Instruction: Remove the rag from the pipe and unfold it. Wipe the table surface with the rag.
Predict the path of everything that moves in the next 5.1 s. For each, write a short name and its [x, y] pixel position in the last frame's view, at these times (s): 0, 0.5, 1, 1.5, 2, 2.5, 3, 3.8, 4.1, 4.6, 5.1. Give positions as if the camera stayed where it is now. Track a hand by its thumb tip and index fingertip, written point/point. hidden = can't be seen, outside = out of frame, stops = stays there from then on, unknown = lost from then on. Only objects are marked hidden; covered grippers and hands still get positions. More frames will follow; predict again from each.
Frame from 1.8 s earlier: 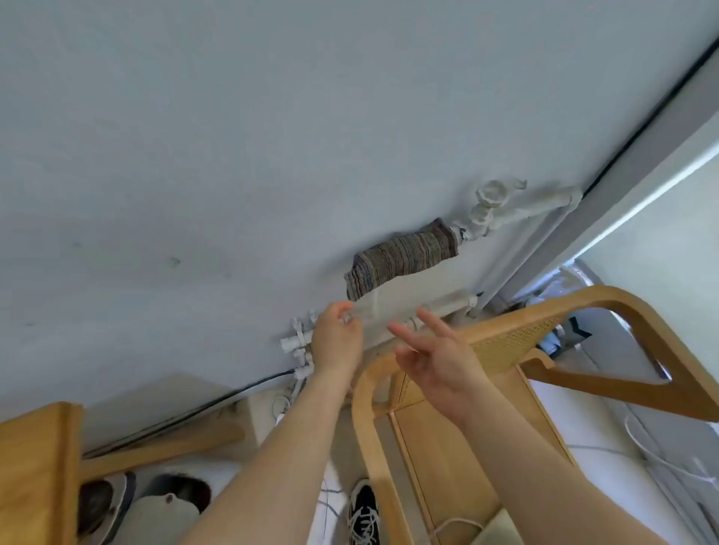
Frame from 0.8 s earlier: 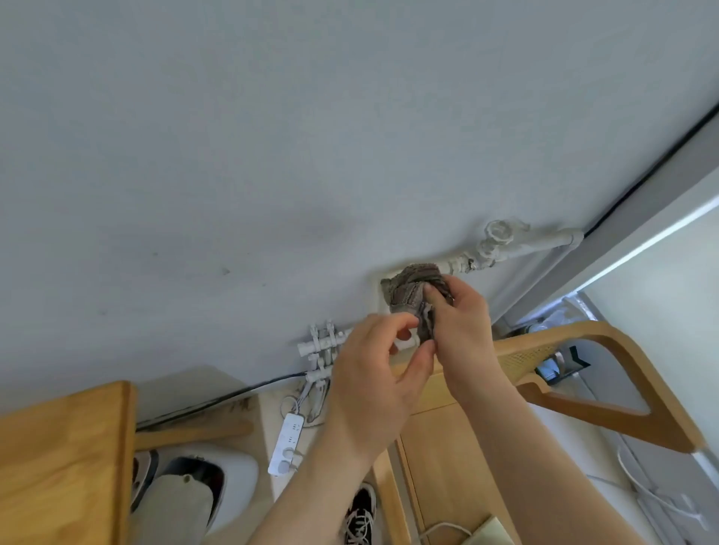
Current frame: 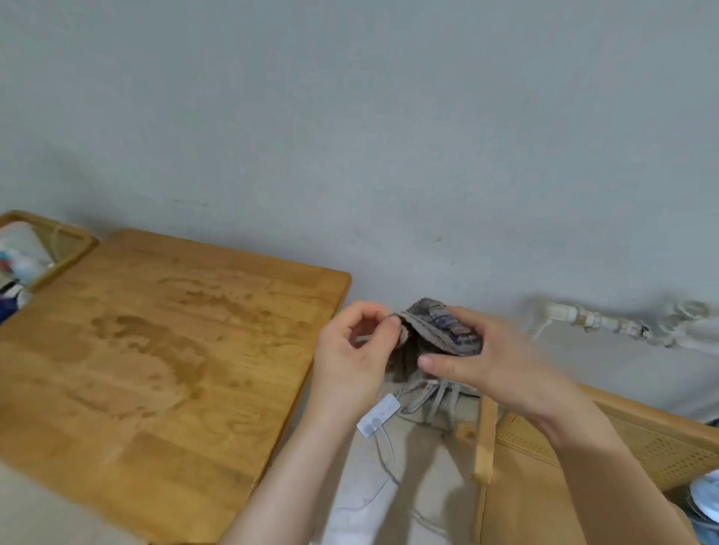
striped gray rag: [427, 334] [158, 500] [118, 456] [175, 445] [190, 450] [122, 463] [128, 466] outside [18, 406] outside outside
left hand: [395, 317]/[397, 328] [146, 429]/[160, 421] [83, 441]/[80, 429] [160, 483]/[173, 448] [153, 460]/[171, 436] [88, 453]/[100, 445] [68, 461]/[87, 448] outside outside outside [1, 330]/[17, 323]
right hand: [415, 361]/[414, 323] [258, 407]/[248, 409] [195, 455]/[180, 446] [165, 474]/[201, 434] [171, 451]/[213, 423] [95, 471]/[122, 438] [112, 459]/[156, 439] outside/[10, 383] [13, 395]/[55, 373] outside outside

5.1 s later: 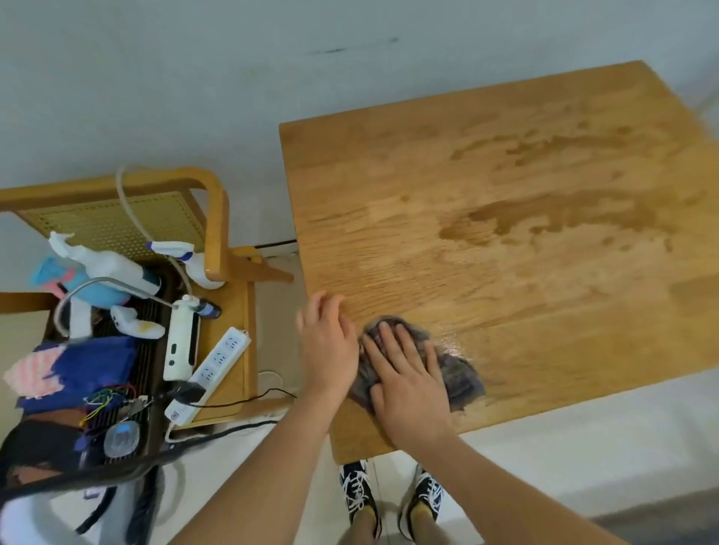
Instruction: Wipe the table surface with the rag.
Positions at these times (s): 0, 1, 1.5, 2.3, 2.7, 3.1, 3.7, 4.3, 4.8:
striped gray rag: [409, 364] [415, 310] [432, 260] [438, 232] [506, 264] [531, 272] [513, 248] [511, 265] [439, 235]
left hand: [343, 314]/[341, 298] [341, 285]/[317, 267] [341, 283]/[318, 266] [338, 276]/[315, 258] [343, 285]/[321, 260] [402, 268]/[399, 240] [398, 264]/[396, 248] stops
right hand: [376, 388]/[366, 344] [388, 323]/[380, 288] [404, 257]/[412, 223] [414, 236]/[407, 205] [485, 261]/[485, 235] [509, 257]/[519, 233] [494, 241]/[489, 217] [488, 256]/[480, 238] [422, 234]/[412, 214]

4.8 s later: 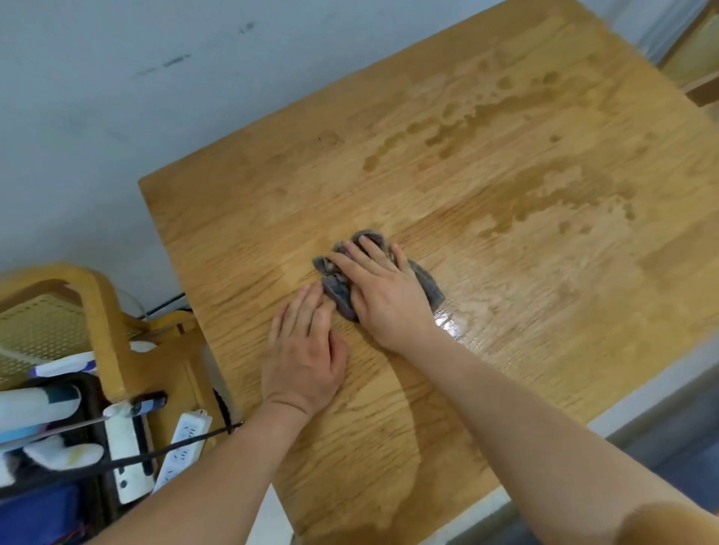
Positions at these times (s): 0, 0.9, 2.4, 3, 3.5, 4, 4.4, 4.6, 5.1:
striped gray rag: [374, 276] [401, 254] [304, 214] [198, 185] [242, 234] [293, 281] [247, 172] [299, 274] [281, 162]
left hand: [332, 331]/[328, 303] [330, 331]/[328, 303] [184, 267]/[192, 280] [179, 262]/[181, 265] [181, 264]/[184, 264] [186, 264]/[186, 270] [188, 267]/[188, 276] [201, 267]/[170, 254] [244, 247]/[216, 223]
right hand: [354, 284]/[336, 257] [377, 259]/[372, 225] [265, 212]/[277, 186] [165, 199]/[161, 182] [227, 256]/[205, 236] [272, 305]/[253, 276] [212, 182]/[210, 156] [270, 298]/[254, 268] [249, 172]/[242, 147]

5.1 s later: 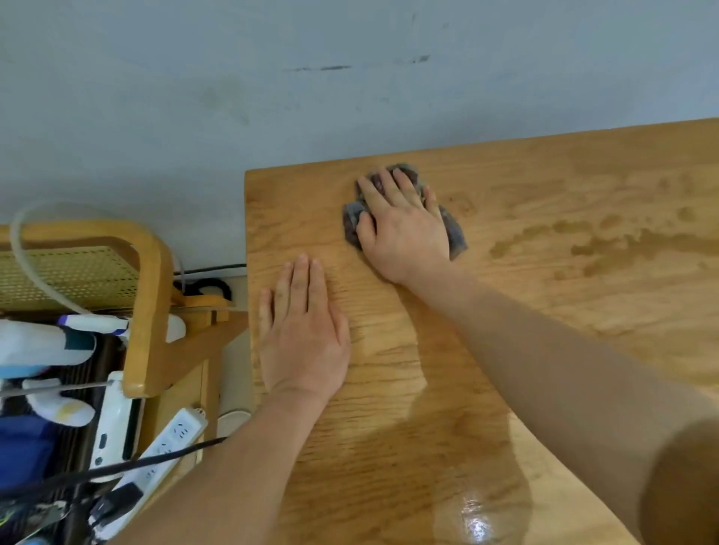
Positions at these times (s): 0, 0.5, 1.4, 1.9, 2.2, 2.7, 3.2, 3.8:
striped gray rag: [401, 214] [425, 347] [422, 249] [466, 411] [462, 242] [520, 314] [527, 311] [526, 280]
left hand: [332, 300]/[311, 257] [333, 305]/[313, 265] [333, 306]/[313, 265] [333, 306]/[311, 265] [330, 304]/[311, 263] [449, 303]/[423, 263] [447, 309]/[421, 270] [449, 311]/[424, 271]
right hand: [365, 213]/[365, 181] [390, 356]/[377, 313] [390, 244]/[393, 208] [425, 412]/[422, 364] [430, 233]/[435, 198] [483, 312]/[476, 276] [488, 322]/[473, 283] [495, 295]/[477, 255]

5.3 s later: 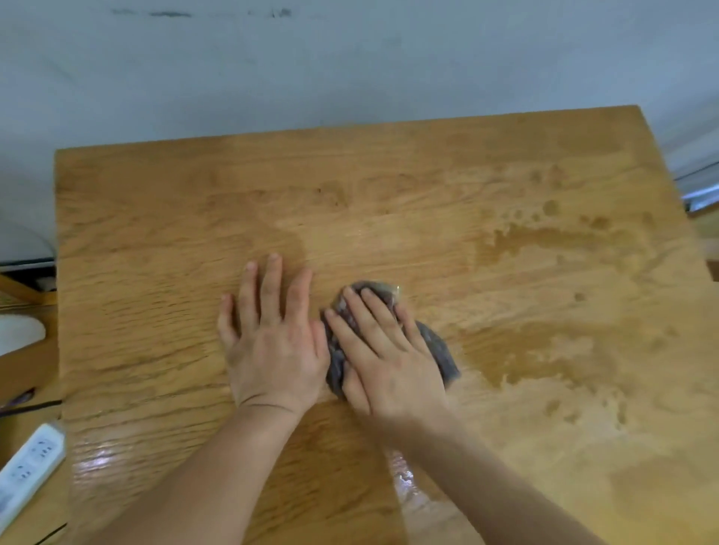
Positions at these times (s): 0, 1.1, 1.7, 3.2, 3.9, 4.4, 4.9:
striped gray rag: [385, 340] [378, 278] [469, 472] [686, 502] [621, 520] [523, 494] [469, 388]
left hand: [309, 321]/[299, 276] [306, 316]/[301, 270] [306, 316]/[302, 276] [447, 454]/[429, 389] [441, 450]/[428, 389] [383, 364]/[370, 310] [378, 367]/[373, 314]
right hand: [348, 358]/[334, 309] [345, 277]/[354, 235] [445, 449]/[474, 405] [663, 483]/[669, 442] [612, 490]/[640, 462] [484, 496]/[480, 440] [437, 391]/[437, 342]

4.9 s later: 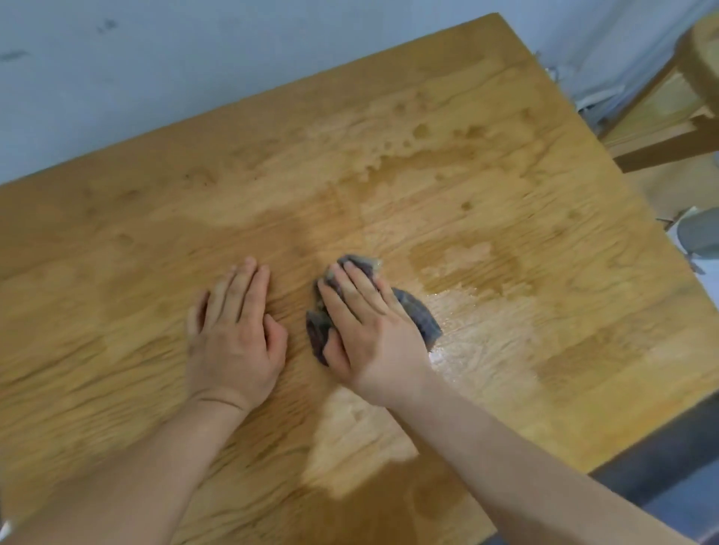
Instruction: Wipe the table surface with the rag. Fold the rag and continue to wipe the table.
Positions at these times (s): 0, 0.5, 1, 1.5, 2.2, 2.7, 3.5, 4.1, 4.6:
striped gray rag: [368, 315] [403, 330] [462, 373] [374, 408] [380, 461] outside [482, 504] [513, 441] [395, 471]
left hand: [269, 314]/[260, 270] [268, 312]/[257, 267] [266, 312]/[258, 265] [310, 395]/[332, 343] [323, 511]/[324, 499] [556, 520]/[535, 448] [417, 457]/[371, 482] [407, 439]/[380, 474] [337, 527]/[307, 519]
right hand: [334, 323]/[331, 281] [371, 315]/[399, 274] [436, 348]/[472, 312] [411, 432]/[424, 377] [471, 467]/[471, 473] outside [546, 383]/[575, 414] [554, 312]/[577, 327] [554, 467]/[578, 498]

